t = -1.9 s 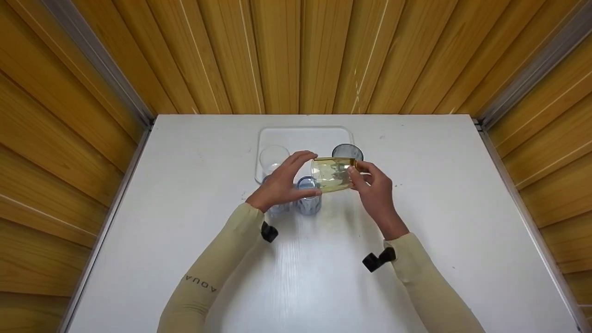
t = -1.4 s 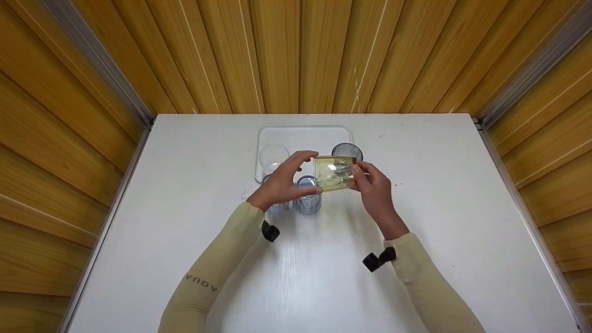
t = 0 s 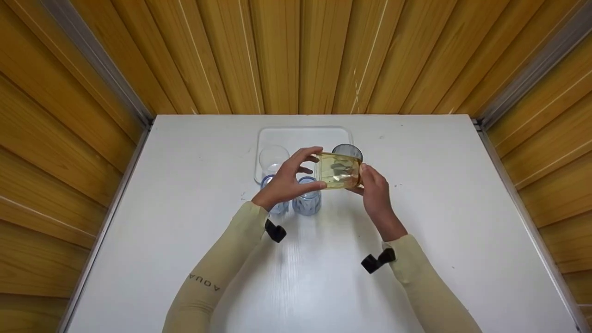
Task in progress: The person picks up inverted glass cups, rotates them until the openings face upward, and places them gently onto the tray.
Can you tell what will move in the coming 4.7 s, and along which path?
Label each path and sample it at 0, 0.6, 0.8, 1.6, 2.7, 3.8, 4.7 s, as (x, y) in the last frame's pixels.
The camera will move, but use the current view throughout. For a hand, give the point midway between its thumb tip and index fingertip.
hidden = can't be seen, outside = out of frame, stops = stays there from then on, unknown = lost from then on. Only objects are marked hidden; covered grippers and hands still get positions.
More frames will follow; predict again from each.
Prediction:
yellow glass cup: (339, 171) (338, 170) (336, 170) (328, 160) (317, 152) (309, 144) (305, 139)
left hand: (331, 169) (327, 167) (327, 166) (320, 157) (309, 149) (304, 141) (303, 138)
right hand: (361, 168) (358, 168) (357, 168) (353, 169) (336, 175) (316, 188) (307, 192)

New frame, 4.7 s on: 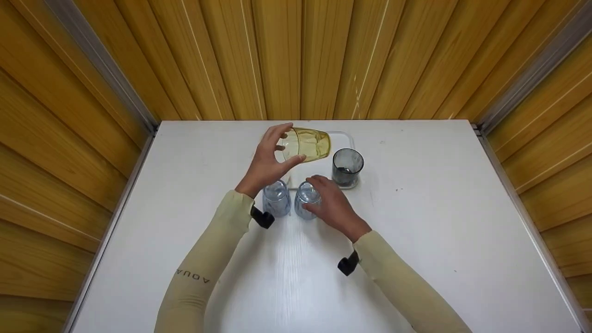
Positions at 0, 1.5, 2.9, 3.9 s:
yellow glass cup: (306, 144) (298, 137) (291, 131) (287, 131)
left hand: (305, 143) (300, 134) (296, 128) (295, 129)

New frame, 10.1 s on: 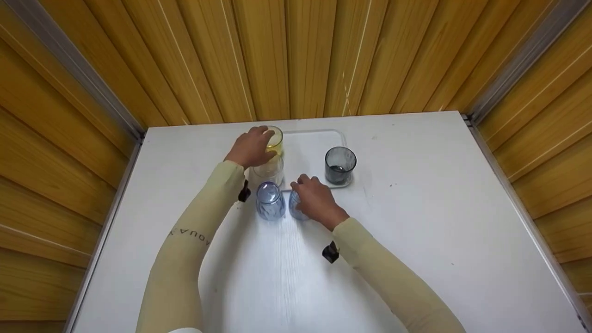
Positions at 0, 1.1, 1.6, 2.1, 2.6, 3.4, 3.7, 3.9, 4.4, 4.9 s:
left hand: (280, 146) (282, 155) (281, 160) (282, 167) (281, 174) (280, 185) (279, 189) (279, 191) (282, 195) (282, 198)

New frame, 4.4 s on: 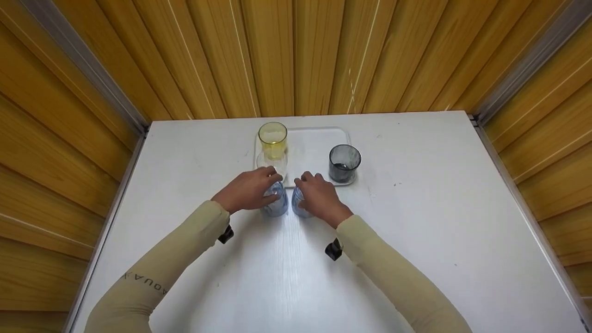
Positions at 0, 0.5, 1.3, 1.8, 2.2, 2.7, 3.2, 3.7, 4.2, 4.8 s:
blue glass cup: (275, 199) (276, 199) (275, 200) (274, 202) (273, 202) (272, 201) (273, 198) (272, 194) (271, 189) (271, 185)
left hand: (285, 192) (285, 195) (285, 198) (284, 198) (281, 198) (279, 197) (279, 193) (278, 189) (276, 184) (276, 179)

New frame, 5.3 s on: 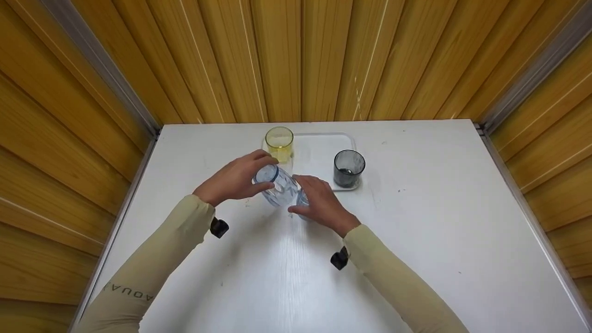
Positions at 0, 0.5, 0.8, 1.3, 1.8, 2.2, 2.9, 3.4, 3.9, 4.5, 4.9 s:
blue glass cup: (277, 186) (276, 184) (277, 182) (280, 181) (284, 180) (287, 179) (292, 179) (297, 175) (305, 170) (316, 163) (323, 161)
left hand: (281, 179) (280, 176) (280, 174) (278, 170) (279, 168) (280, 168) (284, 165) (288, 165) (290, 167) (296, 173) (302, 179)
right hand: (295, 196) (296, 190) (296, 189) (296, 188) (298, 186) (300, 187) (305, 187) (311, 185) (320, 180) (330, 174) (336, 172)

